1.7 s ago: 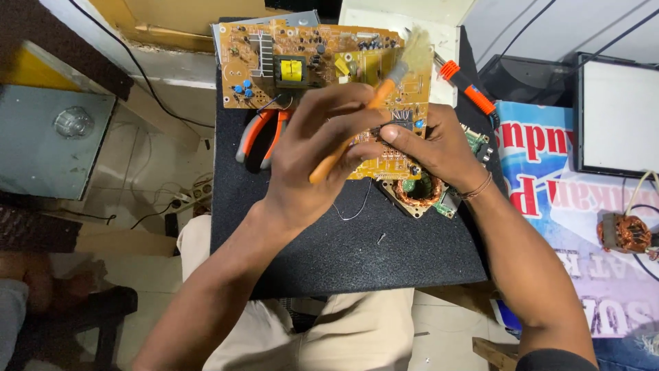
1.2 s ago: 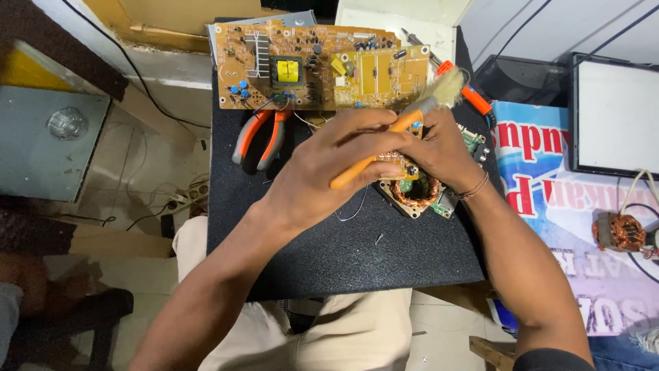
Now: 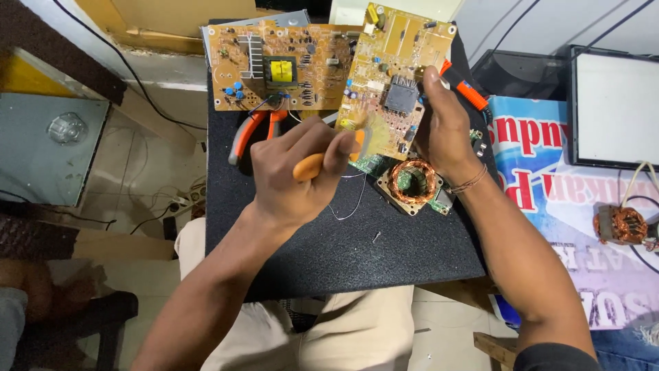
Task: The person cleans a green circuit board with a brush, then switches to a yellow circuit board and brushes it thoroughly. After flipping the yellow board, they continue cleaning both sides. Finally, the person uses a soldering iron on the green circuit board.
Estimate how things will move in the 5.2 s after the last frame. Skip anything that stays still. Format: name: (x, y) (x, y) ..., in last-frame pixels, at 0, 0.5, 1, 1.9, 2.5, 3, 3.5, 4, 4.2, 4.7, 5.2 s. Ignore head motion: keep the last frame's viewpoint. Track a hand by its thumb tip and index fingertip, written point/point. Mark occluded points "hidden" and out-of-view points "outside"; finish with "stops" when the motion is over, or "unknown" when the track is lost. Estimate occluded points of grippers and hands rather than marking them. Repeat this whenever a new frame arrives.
orange-handled paintbrush: (340, 153) (341, 118) (347, 108) (310, 155) (323, 149) (365, 117) (327, 86) (362, 112) (354, 117) (348, 109) (355, 119)
small yellow circuit board with green underside: (393, 82) (399, 77) (396, 76) (417, 57) (424, 52) (416, 54) (419, 54) (418, 47) (420, 48) (437, 45) (436, 48)
left hand: (350, 137)/(332, 162) (350, 136)/(343, 126) (354, 121)/(350, 116) (310, 111)/(311, 158) (330, 109)/(322, 149) (365, 129)/(361, 117) (331, 101)/(327, 88) (371, 129)/(369, 124) (358, 126)/(360, 122) (363, 116)/(357, 117) (367, 127)/(373, 124)
right hand: (436, 79)/(428, 64) (435, 75)/(391, 94) (435, 75)/(429, 126) (464, 65)/(436, 82) (484, 61)/(466, 35) (449, 71)/(430, 78) (433, 83)/(427, 101) (408, 100)/(443, 104) (406, 99)/(437, 103) (411, 98)/(447, 100) (406, 107)/(450, 109)

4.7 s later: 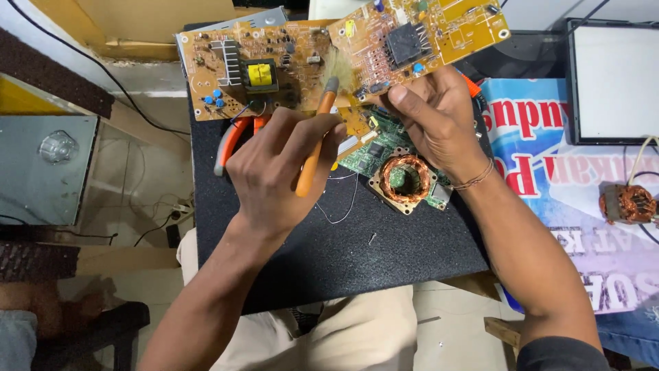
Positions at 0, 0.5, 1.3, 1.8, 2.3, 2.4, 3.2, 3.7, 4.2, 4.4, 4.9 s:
orange-handled paintbrush: (323, 115) (333, 126) (338, 133) (309, 158) (311, 165) (312, 165) (316, 170) (305, 187) (243, 157) (265, 158) (226, 132)
small yellow circuit board with green underside: (416, 37) (416, 39) (421, 41) (400, 53) (384, 68) (384, 68) (375, 72) (381, 69) (333, 80) (360, 85) (373, 89)
left hand: (341, 122)/(334, 123) (346, 132)/(352, 129) (365, 147)/(355, 135) (351, 135)/(347, 127) (364, 142)/(348, 122) (359, 139)/(347, 127) (355, 142)/(342, 151) (364, 146)/(351, 130) (257, 102)/(263, 96) (286, 106)/(294, 103) (185, 126)/(251, 105)
right hand: (394, 95)/(432, 95) (390, 105)/(436, 104) (395, 99)/(435, 103) (398, 99)/(433, 128) (380, 120)/(413, 146) (380, 122)/(410, 143) (381, 124)/(387, 142) (386, 136)/(402, 138) (387, 87)/(398, 45) (396, 101)/(389, 80) (391, 90)/(415, 107)

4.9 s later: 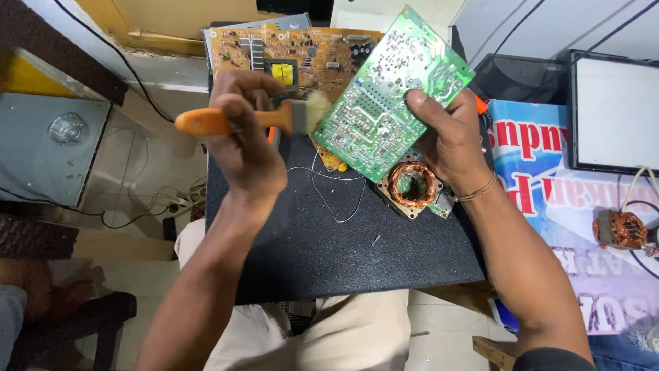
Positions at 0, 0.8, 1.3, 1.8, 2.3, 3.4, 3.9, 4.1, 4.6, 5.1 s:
orange-handled paintbrush: (259, 118) (292, 137) (327, 139) (333, 156) (334, 142) (301, 116) (302, 127) (318, 135) (365, 163) (355, 192)
small yellow circuit board with green underside: (393, 95) (394, 98) (403, 96) (408, 95) (397, 115) (397, 110) (499, 64) (498, 67) (484, 73) (436, 81)
left hand: (229, 107)/(282, 97) (295, 122)/(315, 127) (349, 122)/(335, 135) (354, 147)/(350, 147) (362, 150)/(354, 123) (318, 102)/(314, 95) (320, 105)/(318, 106) (340, 114)/(332, 130) (379, 170)/(381, 163) (328, 190)/(380, 170)
right hand: (410, 97)/(431, 115) (408, 94)/(449, 121) (415, 89)/(431, 112) (422, 85)/(432, 107) (404, 106)/(423, 122) (400, 114)/(423, 120) (541, 40)/(521, 27) (563, 51)/(561, 30) (550, 59)/(550, 38) (490, 56)/(489, 45)

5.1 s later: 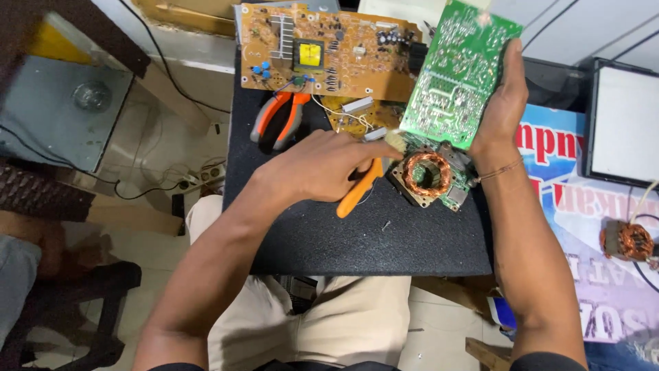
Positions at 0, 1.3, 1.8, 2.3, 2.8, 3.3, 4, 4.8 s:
orange-handled paintbrush: (371, 175) (369, 189) stops
small yellow circuit board with green underside: (460, 74) (413, 95) (324, 126) (304, 199) (302, 205) stops
long yellow circuit board with heatsink and green underside: (329, 54) (329, 54) (329, 54) (329, 54) (329, 54) (331, 54) (333, 46) (331, 73)
left hand: (345, 171)/(398, 156) (378, 117)/(370, 116) (290, 149)/(282, 150) (274, 202)/(274, 200) (280, 166)/(277, 162) (298, 31)/outside (312, 40)/outside (300, 99)/(221, 48)
right hand: (519, 50)/(518, 42) (453, 76)/(469, 115) (492, 53)/(440, 72) (454, 70)/(424, 83) (429, 81)/(410, 96) (430, 75)/(412, 89) (434, 72)/(416, 83) (443, 69)/(434, 63)

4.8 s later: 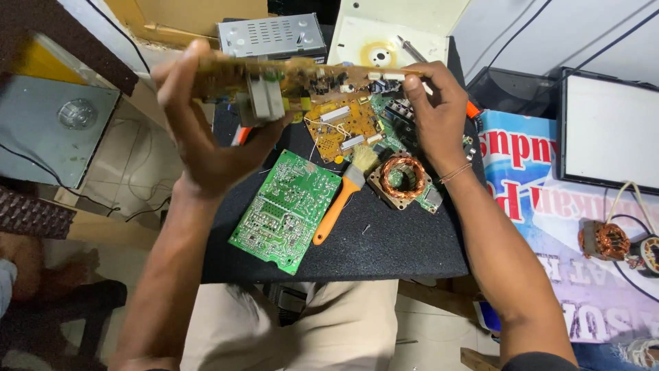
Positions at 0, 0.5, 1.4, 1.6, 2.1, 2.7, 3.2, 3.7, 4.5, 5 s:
long yellow circuit board with heatsink and green underside: (307, 82) (345, 116) (387, 85) (397, 75) (410, 78) (424, 82) stops
orange and grey pliers: (247, 130) (247, 130) (247, 130) (247, 130) (262, 111) (262, 113) (265, 111) (261, 111) stops
left hand: (275, 106)/(194, 57) (364, 195)/(356, 201) (273, 113)/(270, 67) (266, 114)/(256, 71) (264, 119)/(248, 115) (254, 120)/(245, 113) (260, 113)/(254, 107) (244, 116)/(240, 110) (354, 230)/(321, 204) (335, 206)/(333, 210)
right hand: (410, 76)/(403, 72) (473, 65)/(410, 93) (428, 82)/(436, 78) (437, 77)/(445, 72) (457, 79)/(468, 83) (472, 78)/(480, 85) (467, 76)/(472, 86) (473, 80)/(474, 83) (471, 81)/(477, 87) (468, 85)/(474, 89)

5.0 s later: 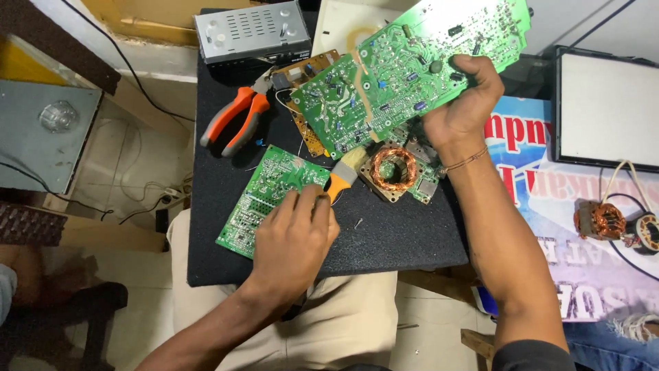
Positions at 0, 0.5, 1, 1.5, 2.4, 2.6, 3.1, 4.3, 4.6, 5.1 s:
orange-handled paintbrush: (336, 188) (337, 182) (353, 101) (348, 117) (324, 107) (347, 138) (309, 124) (299, 125) stops
left hand: (325, 202)/(323, 207) (353, 187)/(347, 162) (369, 102)/(376, 66) (354, 117)/(362, 90) (330, 100)/(338, 80) (359, 142)/(363, 120) (320, 110)/(317, 109) (304, 114)/(304, 122) (308, 118)/(310, 125) (306, 112)/(312, 113)

